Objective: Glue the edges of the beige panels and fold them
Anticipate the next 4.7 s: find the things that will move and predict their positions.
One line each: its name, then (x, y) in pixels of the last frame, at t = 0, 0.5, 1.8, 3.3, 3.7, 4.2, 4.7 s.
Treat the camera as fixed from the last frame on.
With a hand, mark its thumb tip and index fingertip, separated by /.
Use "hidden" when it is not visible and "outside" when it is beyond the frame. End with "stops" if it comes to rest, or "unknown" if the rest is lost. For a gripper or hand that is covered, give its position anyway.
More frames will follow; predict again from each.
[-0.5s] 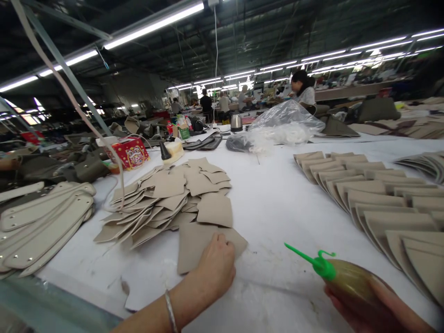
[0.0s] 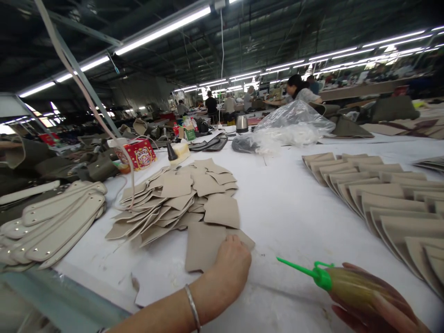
glue bottle with green nozzle: hidden (372, 299) (338, 279) (332, 292) (324, 313) (331, 301) (333, 294)
beige panel: (234, 248) (248, 264) (254, 270) stops
left hand: (240, 261)/(241, 255) (255, 261)/(262, 269) (265, 265)/(270, 274) (261, 266)/(276, 272) (261, 264)/(276, 266) (261, 264)/(276, 261) (260, 266)/(277, 268)

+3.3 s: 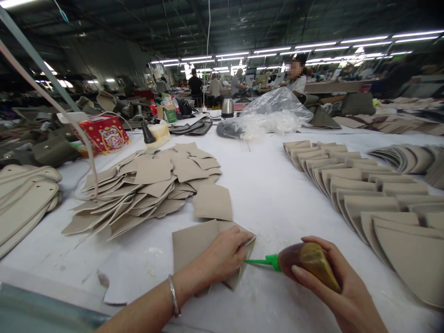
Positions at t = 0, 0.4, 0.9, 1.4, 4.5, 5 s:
glue bottle with green nozzle: (307, 265) (299, 284) (305, 273) (307, 266) hidden hidden
beige panel: (194, 250) (194, 250) (194, 250) (194, 250) (194, 250) (233, 275)
left hand: (243, 247)/(257, 252) (243, 245)/(257, 245) (243, 245)/(257, 241) (242, 247)/(258, 247) (245, 245)/(240, 220) (238, 262)/(251, 268)
right hand: (294, 265)/(303, 246) (293, 274)/(297, 252) (294, 273)/(301, 251) (301, 265)/(309, 245) unknown

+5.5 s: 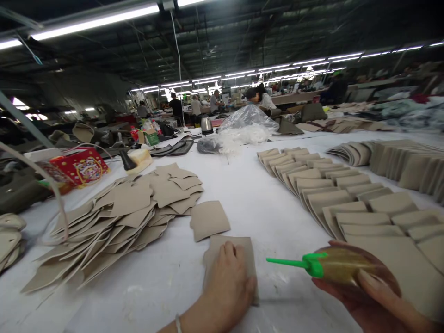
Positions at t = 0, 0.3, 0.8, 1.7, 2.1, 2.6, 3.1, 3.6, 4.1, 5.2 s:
glue bottle with green nozzle: (350, 271) (346, 269) (337, 269) (300, 255) (302, 253) (301, 262) (300, 267) (296, 285) (302, 279) (304, 271)
beige panel: (230, 264) (229, 264) (223, 259) (221, 257) (221, 257) (221, 258) stops
left hand: (248, 281)/(244, 260) (251, 275)/(245, 252) (238, 263)/(246, 253) (240, 267)/(251, 256) (241, 268)/(251, 259) (239, 267)/(251, 260) (239, 268)/(251, 253) (240, 269)/(249, 253) (240, 269)/(248, 254) (240, 269)/(248, 248)
right hand: (358, 266)/(339, 246) (348, 268)/(341, 245) (323, 265)/(329, 242) (289, 255)/(299, 235) (290, 252)/(301, 234) (290, 255)/(299, 239) (289, 267)/(296, 249) (288, 278)/(293, 257) (291, 280)/(297, 255) (294, 275)/(301, 253)

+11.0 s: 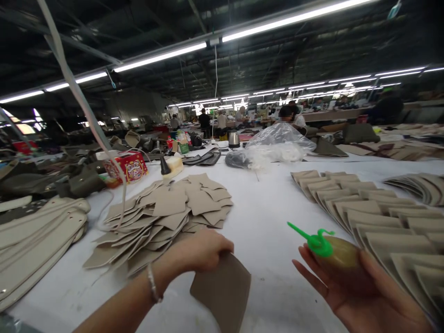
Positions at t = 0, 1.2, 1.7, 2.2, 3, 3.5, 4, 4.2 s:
glue bottle with green nozzle: (341, 262) (319, 288) (297, 283) (302, 282) (304, 282) (300, 299) (299, 306) (297, 320)
right hand: (355, 248)/(333, 242) (306, 288)/(317, 261) (283, 279)/(294, 257) (289, 277)/(299, 257) (293, 278)/(305, 262) (291, 290)/(300, 273) (289, 302)/(298, 285) (290, 310)/(296, 287)

